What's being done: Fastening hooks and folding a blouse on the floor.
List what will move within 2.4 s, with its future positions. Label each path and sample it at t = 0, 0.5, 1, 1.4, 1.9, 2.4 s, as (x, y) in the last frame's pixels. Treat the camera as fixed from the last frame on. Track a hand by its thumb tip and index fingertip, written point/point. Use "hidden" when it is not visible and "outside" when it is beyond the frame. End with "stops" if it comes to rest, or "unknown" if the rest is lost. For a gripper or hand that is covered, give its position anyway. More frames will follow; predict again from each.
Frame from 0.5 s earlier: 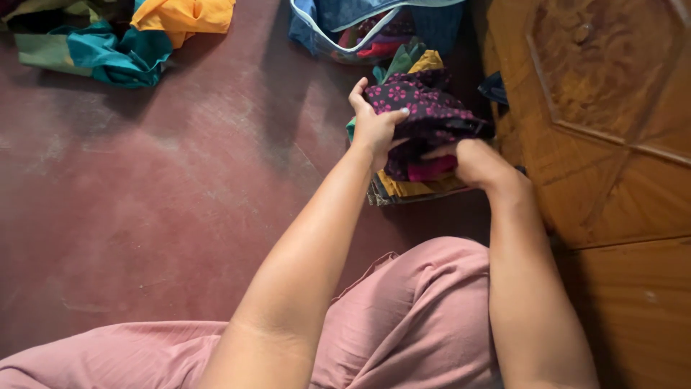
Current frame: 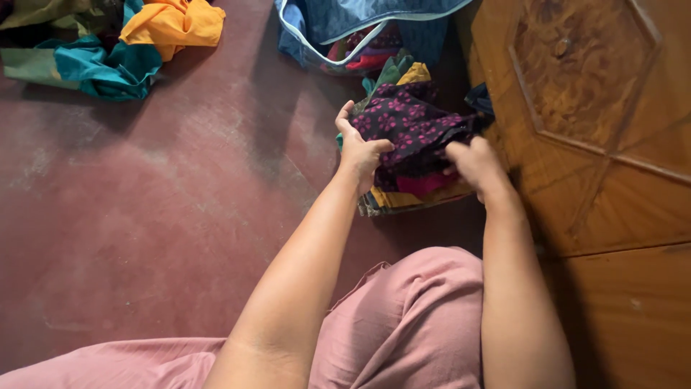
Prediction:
left hand: (392, 150)/(351, 101) (395, 159)/(344, 99) (389, 142)/(353, 106) (387, 148)/(344, 99) (394, 137)/(337, 102) (381, 144)/(343, 109)
right hand: (448, 147)/(443, 146) (443, 132)/(454, 117) (443, 124)/(442, 131) (424, 140)/(443, 113) (427, 127)/(447, 106) (428, 145)/(459, 106)

